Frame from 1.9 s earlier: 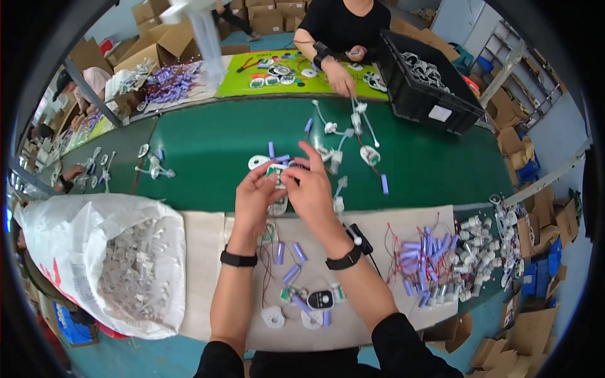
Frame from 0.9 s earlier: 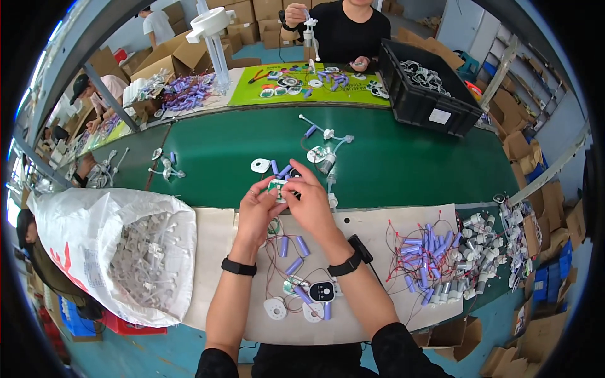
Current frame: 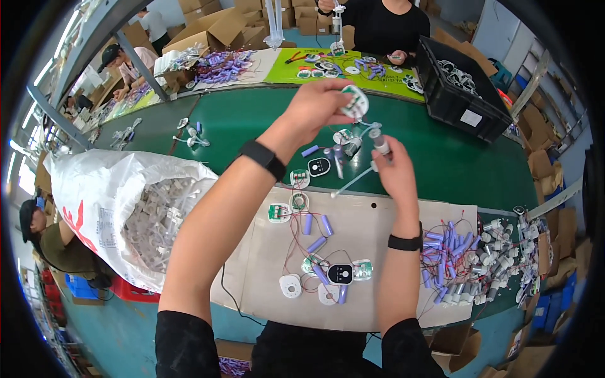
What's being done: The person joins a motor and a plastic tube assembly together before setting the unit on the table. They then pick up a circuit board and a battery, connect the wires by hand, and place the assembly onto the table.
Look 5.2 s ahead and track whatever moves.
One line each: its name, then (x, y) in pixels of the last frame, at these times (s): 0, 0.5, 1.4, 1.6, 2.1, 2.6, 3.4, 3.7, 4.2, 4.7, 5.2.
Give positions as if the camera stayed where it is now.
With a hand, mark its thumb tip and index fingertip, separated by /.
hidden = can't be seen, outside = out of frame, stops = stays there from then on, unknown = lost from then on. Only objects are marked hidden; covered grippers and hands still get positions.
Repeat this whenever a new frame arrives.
white circuit board panel with wired battery: (354, 102) (426, 97) (374, 131) (369, 132) (384, 128) stops
white circuit board panel with wired battery: (338, 159) (409, 163) (382, 149) (382, 149) (382, 149) (373, 164) (359, 165) (370, 169) (360, 188) stops
pump motor with attached tubes: (379, 142) (441, 135) (406, 144) (402, 142) (418, 139) (425, 143) (405, 148) stops
black-faced control panel: (320, 167) (320, 167) (320, 167) (320, 167) (320, 167) (320, 167) (320, 167) (320, 167) (320, 167) (276, 160) (280, 197)
white circuit board panel with wired battery: (300, 178) (300, 178) (300, 178) (300, 178) (300, 178) (300, 178) (300, 178) (300, 178) (300, 178) (300, 178) (297, 202)
left hand: (350, 96)/(352, 88) (419, 96)/(418, 87) (367, 134)/(367, 130) (363, 135)/(362, 129) (381, 123)/(377, 116) (368, 178)/(376, 158) (352, 163)/(354, 151) (359, 165)/(362, 155) (375, 170)/(369, 164) (290, 163)/(283, 151) (308, 199)/(303, 183)
right hand: (375, 153)/(381, 138) (439, 146)/(439, 136) (417, 154)/(410, 143) (414, 153)/(408, 141) (430, 149)/(423, 136) (428, 148)/(426, 136) (502, 249)/(503, 235) (487, 225)/(488, 208) (501, 238)/(501, 223) (498, 224)/(501, 221) (502, 213)/(511, 209)

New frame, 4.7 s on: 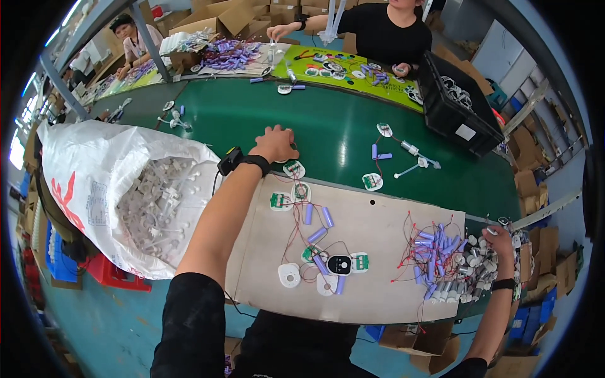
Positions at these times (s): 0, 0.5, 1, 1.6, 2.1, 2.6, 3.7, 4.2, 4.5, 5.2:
silver pump motor with red wires: hidden hidden hidden hidden hidden (406, 222) hidden hidden hidden (246, 208)
silver pump motor with red wires: hidden hidden hidden hidden hidden (414, 223) (378, 198) (363, 177) (354, 165) (434, 183)
black-faced control panel: (290, 148) (293, 182) (260, 237) stops
white circuit board panel with wired battery: (294, 170) (303, 192) hidden hidden hidden hidden hidden hidden hidden hidden
left hand: (294, 156)/(288, 144) (311, 191)/(307, 176) (275, 236)/(269, 220) (276, 219)/(274, 206) (281, 229)/(279, 218) (309, 210)/(308, 194) (336, 185)/(336, 188) (345, 195)/(346, 192) (335, 182)/(335, 184) (245, 192)/(242, 181)
right hand: (484, 233)/(487, 231) (490, 221)/(498, 218) (502, 253)/(506, 248) (492, 218)/(497, 216) (475, 238)/(481, 231) (401, 219)/(408, 212) (363, 189)/(363, 189) (361, 186)/(358, 182) (356, 191)/(360, 185) (441, 178)/(447, 151)

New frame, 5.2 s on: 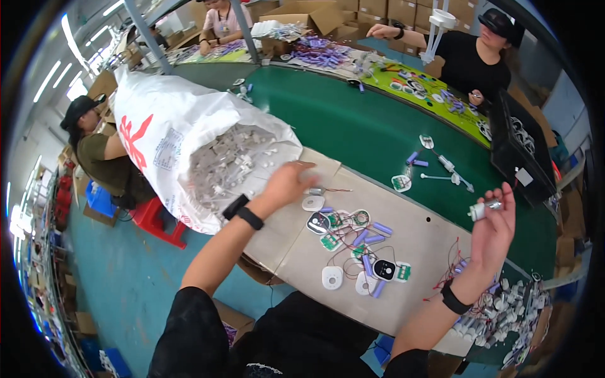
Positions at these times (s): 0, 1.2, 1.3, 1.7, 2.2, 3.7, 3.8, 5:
white circuit board panel with wired battery: (402, 182) (402, 182) (402, 182) (402, 182) (402, 182) (402, 182) (402, 182) (392, 168)
silver pump motor with red wires: (485, 209) (518, 199) (504, 190) (458, 174) (447, 181) (493, 181) (489, 184) hidden
clear plastic tube assembly: hidden (343, 130) (383, 143) (420, 180) (418, 189) (472, 195) (472, 198) (467, 198)
left hand: (314, 178)/(313, 167) (336, 120)/(351, 124) (376, 132)/(390, 135) (419, 176)/(423, 169) (424, 180)/(426, 175) (375, 142)/(372, 137) (373, 143)/(370, 138) (400, 167)/(403, 149)
right hand: (492, 206)/(502, 182) (518, 200)/(525, 187) (503, 191)/(509, 177) (463, 175)/(459, 167) (453, 178)/(448, 177) (512, 169)/(503, 166) (508, 168)/(498, 166) (425, 164)/(423, 161)

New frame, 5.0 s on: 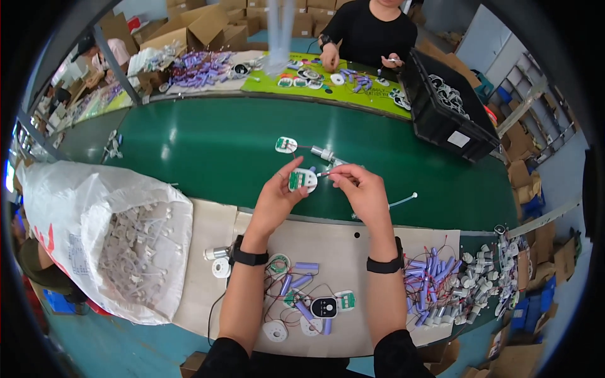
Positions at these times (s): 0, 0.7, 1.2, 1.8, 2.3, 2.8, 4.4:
white circuit board panel with wired battery: (302, 180) (299, 173) (307, 175) (307, 176) (307, 176) (309, 176) (290, 151)
clear plastic tube assembly: (399, 201) (390, 197) (390, 199) (383, 199) (379, 199) (376, 198) (391, 206)
left hand: (306, 190)/(305, 165) (308, 184)/(310, 178) (314, 186)/(316, 180) (303, 179)/(302, 162) (303, 179)/(303, 164) (303, 178)/(304, 165) (295, 173)/(296, 140)
right hand: (336, 177)/(333, 173) (322, 185)/(324, 180) (321, 186)/(323, 182) (320, 178)/(320, 173) (320, 179)/(318, 174) (322, 178)/(322, 173) (400, 160)/(400, 154)

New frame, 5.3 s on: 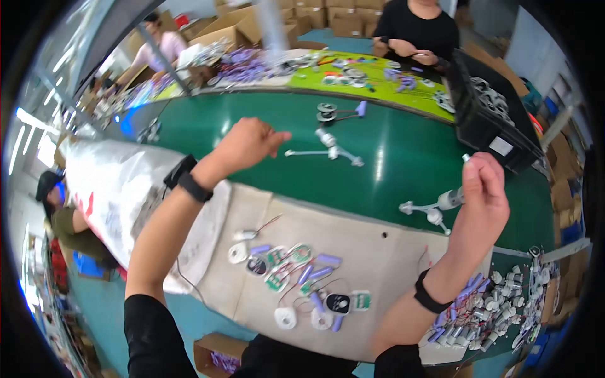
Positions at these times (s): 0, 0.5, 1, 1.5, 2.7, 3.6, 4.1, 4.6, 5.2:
silver pump motor with red wires: (451, 198) (461, 224) (443, 279) (446, 275) (458, 256) (453, 252) (453, 232) (435, 192) (419, 192)
clear plastic tube assembly: (434, 215) (418, 240) (409, 286) (411, 288) (426, 272) (429, 271) (428, 259) (432, 220) (413, 217)
white ring cover with wires: (238, 252) (238, 252) (245, 256) (240, 258) (307, 238) (302, 250) (337, 247) (376, 195) (365, 188)
white circuit board panel with wired battery: hidden hidden hidden hidden (346, 260) (357, 230) (356, 154) (378, 146) (346, 160)
left hand: (284, 142)/(273, 150) (202, 267)/(200, 256) (242, 260)/(242, 247) (232, 250)/(245, 248) (312, 221)/(318, 222) (356, 234)/(349, 224) (355, 156)/(360, 145) (373, 142)/(375, 140) (339, 161)/(338, 150)
right hand: (468, 167)/(468, 161) (497, 190)/(498, 168) (474, 251)/(477, 232) (480, 250)/(481, 229) (501, 228)/(504, 204) (488, 218)/(489, 201) (488, 195)/(490, 178) (437, 154)/(438, 150) (365, 164)/(367, 160)

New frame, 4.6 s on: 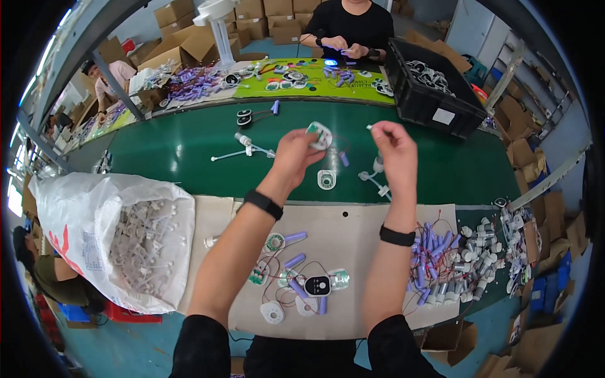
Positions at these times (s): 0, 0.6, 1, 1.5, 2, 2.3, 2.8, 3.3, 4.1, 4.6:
silver pump motor with red wires: (379, 164) (365, 168) (355, 170) (343, 174) hidden hidden hidden hidden hidden hidden
clear plastic tube assembly: (383, 190) (364, 191) (361, 192) hidden hidden hidden hidden hidden hidden hidden
white ring cover with wires: (326, 180) (315, 177) (315, 177) (303, 171) (289, 168) (289, 168) (289, 168) (289, 168) hidden hidden
white circuit board panel with wired battery: (320, 136) (294, 155) (296, 154) (270, 149) (295, 152) stops
left hand: (315, 133)/(316, 132) (287, 157)/(285, 148) (288, 155)/(287, 146) (258, 150)/(259, 141) (285, 152)/(287, 142) (287, 153)/(288, 144) stops
right hand: (374, 131)/(374, 128) (311, 154)/(312, 150) (316, 151)/(315, 147) (334, 141)/(334, 138) (306, 152)/(305, 147) (303, 156)/(302, 151) stops

